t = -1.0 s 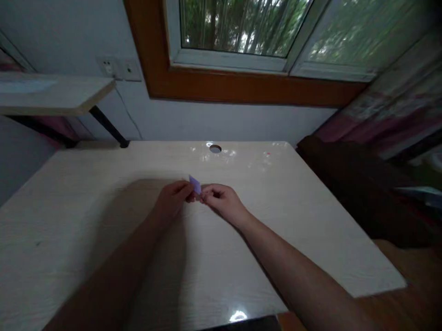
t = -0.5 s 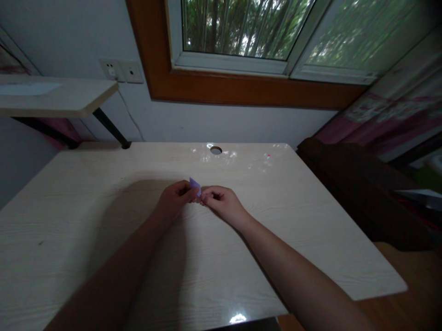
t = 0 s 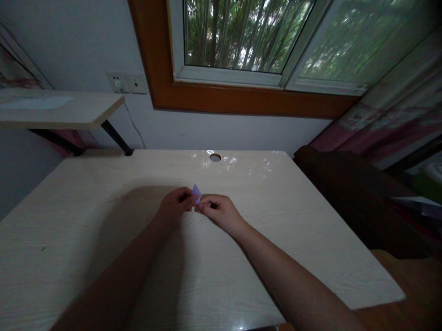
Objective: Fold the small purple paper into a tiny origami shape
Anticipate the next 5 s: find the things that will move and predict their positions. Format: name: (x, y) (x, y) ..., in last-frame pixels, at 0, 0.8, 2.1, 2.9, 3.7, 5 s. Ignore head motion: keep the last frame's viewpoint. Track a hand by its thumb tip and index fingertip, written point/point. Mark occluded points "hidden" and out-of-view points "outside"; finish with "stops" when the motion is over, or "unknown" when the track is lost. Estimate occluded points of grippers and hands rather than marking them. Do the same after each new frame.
left hand: (198, 197)/(194, 203) (197, 198)/(194, 206) (194, 194)/(196, 199) (197, 189)/(196, 192) (197, 196)/(195, 203) (197, 199)/(195, 205)
right hand: (199, 208)/(198, 211) (200, 198)/(200, 200) (203, 192)/(201, 195) (204, 188)/(204, 190) (201, 195)/(201, 198) (201, 197)/(202, 200)

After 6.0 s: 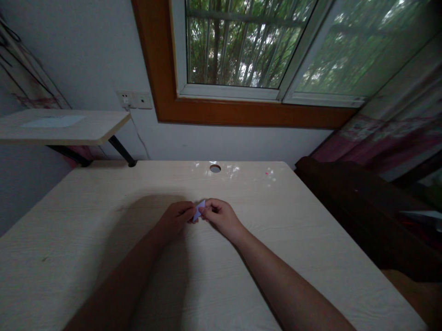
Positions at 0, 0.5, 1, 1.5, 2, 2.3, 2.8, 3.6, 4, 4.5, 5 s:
small purple origami paper: (199, 211) (199, 209) (199, 210) (200, 207) (204, 201) (203, 201) (200, 202) stops
left hand: (196, 210)/(196, 221) (197, 211)/(195, 221) (194, 209)/(195, 222) (197, 211)/(197, 221) (196, 213)/(197, 217) (194, 208)/(196, 212) (196, 207)/(195, 214) (195, 205)/(196, 211) (194, 204)/(196, 209) (198, 207)/(197, 203) (197, 208)/(196, 202)
right hand: (200, 209)/(200, 213) (200, 209)/(201, 213) (200, 210)/(200, 213) (201, 207)/(202, 210) (206, 200)/(209, 207) (206, 200)/(208, 207) (210, 199)/(210, 201) (203, 207)/(200, 201) (201, 210)/(202, 210) (201, 207)/(199, 208) (204, 205)/(202, 203)

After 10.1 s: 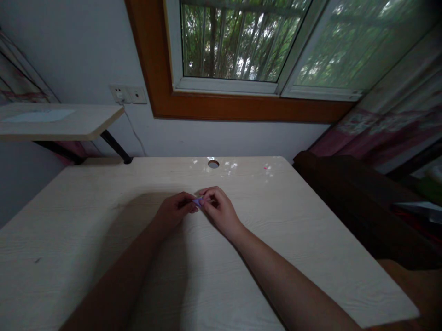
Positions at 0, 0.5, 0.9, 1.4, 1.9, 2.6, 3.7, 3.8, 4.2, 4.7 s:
small purple origami paper: (198, 200) (198, 201) (198, 201) (198, 202) (198, 203) (198, 206) (197, 209) stops
right hand: (202, 201)/(204, 201) (202, 201)/(204, 198) (203, 200)/(205, 195) (202, 202)/(201, 199) (201, 203)/(199, 202) (201, 203)/(200, 205) (199, 205)/(199, 206) (199, 205)/(198, 206) (201, 212)/(196, 207) (199, 215)/(196, 213)

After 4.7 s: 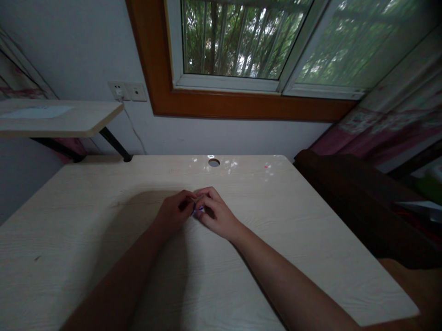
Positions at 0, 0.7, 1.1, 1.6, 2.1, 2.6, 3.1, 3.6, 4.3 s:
small purple origami paper: (198, 210) (196, 204) (197, 201) (198, 200) (200, 201) (201, 202) (201, 202) (202, 203) (205, 201)
right hand: (199, 214)/(196, 211) (200, 205)/(201, 205) (200, 204)/(199, 193) (203, 200)/(201, 196) (203, 201)/(202, 196) (203, 202)/(203, 196) (206, 199)/(202, 197) (205, 197)/(201, 198) (198, 207)/(199, 201)

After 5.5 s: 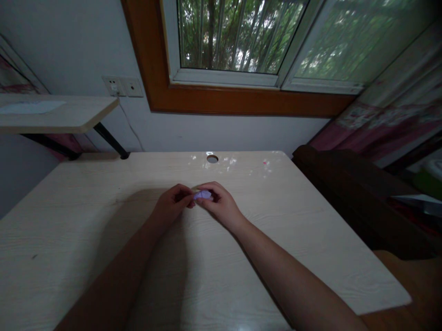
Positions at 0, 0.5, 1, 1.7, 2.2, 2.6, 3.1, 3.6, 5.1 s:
left hand: (194, 197)/(192, 196) (197, 201)/(194, 191) (198, 205)/(196, 193) (192, 195)/(193, 198) stops

